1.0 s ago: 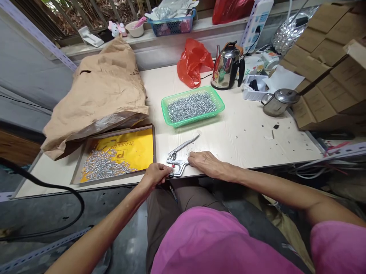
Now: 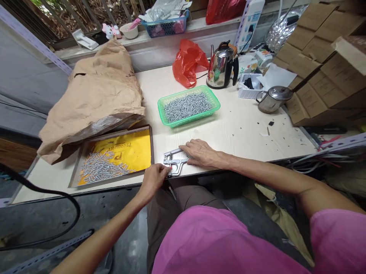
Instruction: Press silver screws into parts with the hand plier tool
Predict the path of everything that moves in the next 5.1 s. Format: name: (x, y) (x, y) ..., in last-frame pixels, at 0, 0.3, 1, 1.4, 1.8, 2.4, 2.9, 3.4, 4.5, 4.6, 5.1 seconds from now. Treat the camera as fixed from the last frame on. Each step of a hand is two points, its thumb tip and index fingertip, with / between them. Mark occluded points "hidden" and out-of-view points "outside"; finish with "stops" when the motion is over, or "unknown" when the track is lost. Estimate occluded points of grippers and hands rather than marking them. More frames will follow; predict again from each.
silver hand press pliers: (177, 160) (185, 157) (187, 156) (175, 159) (179, 153) (174, 162) (173, 160) (176, 158) (179, 157) (179, 157) (188, 153)
silver screw: hidden hidden hidden hidden hidden hidden hidden (156, 161) (173, 167) (173, 167) hidden
left hand: (172, 167)/(168, 173) (185, 163)/(185, 151) (186, 160)/(186, 155) (202, 178)/(202, 165) (202, 184)/(199, 169) (120, 154)/(126, 150) (108, 155)/(111, 159) (152, 157)/(152, 161) (178, 166)/(170, 175) (177, 166)/(170, 176) (188, 160)/(189, 144)
right hand: (187, 163)/(182, 150) (188, 162)/(181, 146) (190, 160)/(194, 153) (191, 142)/(192, 142) (164, 173)/(166, 173) (176, 108)/(177, 107) (180, 152)/(178, 153) (186, 161)/(188, 163) (188, 162)/(185, 142) (188, 161)/(186, 146) (193, 161)/(190, 146)

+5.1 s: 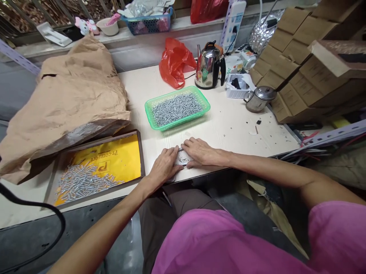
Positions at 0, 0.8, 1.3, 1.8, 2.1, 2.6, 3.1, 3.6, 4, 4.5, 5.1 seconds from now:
silver hand press pliers: (181, 158) (182, 159) (168, 170) (168, 168) (169, 172) (169, 169) (171, 166) (172, 165) (171, 163) (171, 164) (180, 159)
left hand: (181, 165)/(182, 149) (183, 165)/(185, 158) (200, 182)/(198, 170) (175, 181)/(178, 171) (91, 172)/(99, 171) (86, 172)/(90, 174) (163, 173)/(163, 178) (169, 174)/(164, 181) (171, 175)/(162, 184) (171, 174)/(162, 184) (179, 166)/(179, 151)
right hand: (186, 167)/(183, 151) (185, 158)/(186, 153) (170, 167)/(171, 167) (141, 147)/(140, 148) (167, 119)/(163, 115) (180, 164)/(177, 162) (186, 169)/(188, 171) (187, 166)/(188, 168) (184, 170)/(178, 153) (184, 168)/(181, 151) (186, 168)/(182, 152)

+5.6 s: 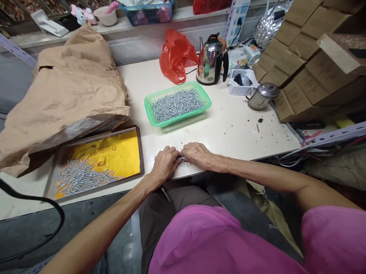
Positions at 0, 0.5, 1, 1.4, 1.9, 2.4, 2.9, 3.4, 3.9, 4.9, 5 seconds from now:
silver hand press pliers: (180, 156) (167, 164) (170, 158) (164, 168) (162, 168) (163, 163) (169, 159) (169, 161) (169, 161) (182, 156) (182, 154)
left hand: (181, 161)/(180, 159) (194, 178)/(194, 166) (193, 182)/(195, 173) (186, 176)/(191, 171) (84, 167)/(93, 167) (98, 162)/(100, 164) (164, 169)/(162, 173) (169, 172)/(162, 180) (169, 172)/(162, 180) (183, 159)/(181, 154) (183, 158)/(181, 156)
right hand: (184, 159)/(185, 158) (184, 149)/(186, 147) (160, 177)/(163, 177) (147, 147)/(150, 150) (168, 130)/(166, 130) (179, 169)/(175, 168) (183, 161)/(181, 161) (181, 164)/(178, 155) (181, 165)/(178, 146) (186, 158)/(187, 153) (185, 156)/(187, 154)

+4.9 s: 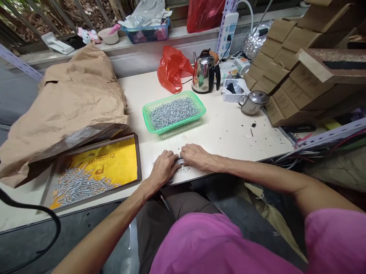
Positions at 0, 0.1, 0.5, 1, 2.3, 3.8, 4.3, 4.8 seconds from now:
silver hand press pliers: (179, 161) (179, 159) (168, 164) (165, 172) (167, 169) (169, 167) (168, 168) (177, 164)
left hand: (180, 164)/(179, 159) (180, 163)/(178, 161) (185, 172)/(186, 162) (197, 187)/(195, 173) (88, 170)/(89, 177) (164, 179)/(157, 186) (164, 178)/(158, 186) (175, 173)/(178, 158)
right hand: (183, 162)/(184, 158) (182, 161)/(184, 159) (182, 158)/(184, 153) (164, 174)/(164, 173) (179, 179)/(174, 178) (182, 177)/(174, 151) (179, 172)/(174, 156) (180, 173)/(173, 152)

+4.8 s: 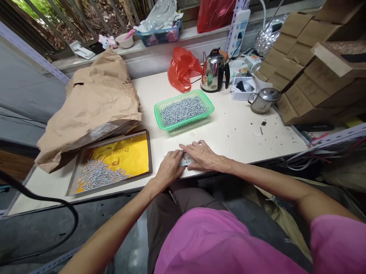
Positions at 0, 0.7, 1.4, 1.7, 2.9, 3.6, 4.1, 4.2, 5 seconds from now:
silver hand press pliers: (185, 159) (187, 158) (173, 162) (178, 161) (174, 165) (174, 165) (172, 162) (174, 162) (176, 159)
shallow yellow-lined tray of screws: (112, 163) (112, 163) (112, 163) (112, 163) (109, 171) (111, 170) (110, 167) stops
silver screw: hidden hidden hidden hidden hidden hidden hidden (143, 152) (170, 169)
left hand: (183, 166)/(186, 153) (189, 158)/(185, 157) (203, 178)/(199, 162) (204, 184)/(200, 167) (117, 184)/(109, 172) (121, 172)/(120, 161) (137, 151)/(141, 153) (143, 155)/(145, 155) (174, 169)/(168, 175)
right hand: (188, 167)/(181, 147) (188, 159)/(192, 156) (178, 147)/(178, 148) (166, 177)/(169, 178) (143, 147)/(142, 141) (138, 148)/(140, 143) (179, 164)/(176, 159) (185, 166)/(181, 162) (192, 162)/(189, 164)

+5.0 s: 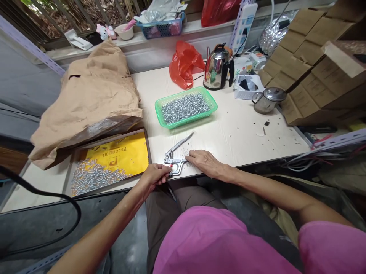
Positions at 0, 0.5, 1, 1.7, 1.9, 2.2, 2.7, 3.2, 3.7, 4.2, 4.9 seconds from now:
silver hand press pliers: (177, 158) (178, 158) (177, 160) (183, 156) (186, 155) (186, 157) (181, 158) (177, 158) (175, 157) (172, 165) (178, 159)
silver screw: (171, 168) (172, 169) (172, 170) hidden hidden hidden hidden hidden hidden (177, 118) hidden
left hand: (175, 168)/(169, 175) (176, 169)/(169, 176) (177, 173)/(170, 176) (183, 167)/(182, 156) (186, 163)/(185, 147) (187, 161)/(186, 157) (191, 167)/(194, 158) (203, 184)/(200, 169) (202, 186)/(202, 169) (142, 145)/(146, 148) (173, 166)/(171, 169)
right hand: (193, 161)/(190, 163) (193, 162)/(190, 163) (190, 166)/(183, 142) (190, 162)/(188, 151) (192, 164)/(188, 148) (191, 159)/(192, 156) (192, 153)/(192, 149) (168, 174)/(170, 174) (139, 180)/(140, 181) (180, 120)/(176, 120) (191, 157)/(191, 158)

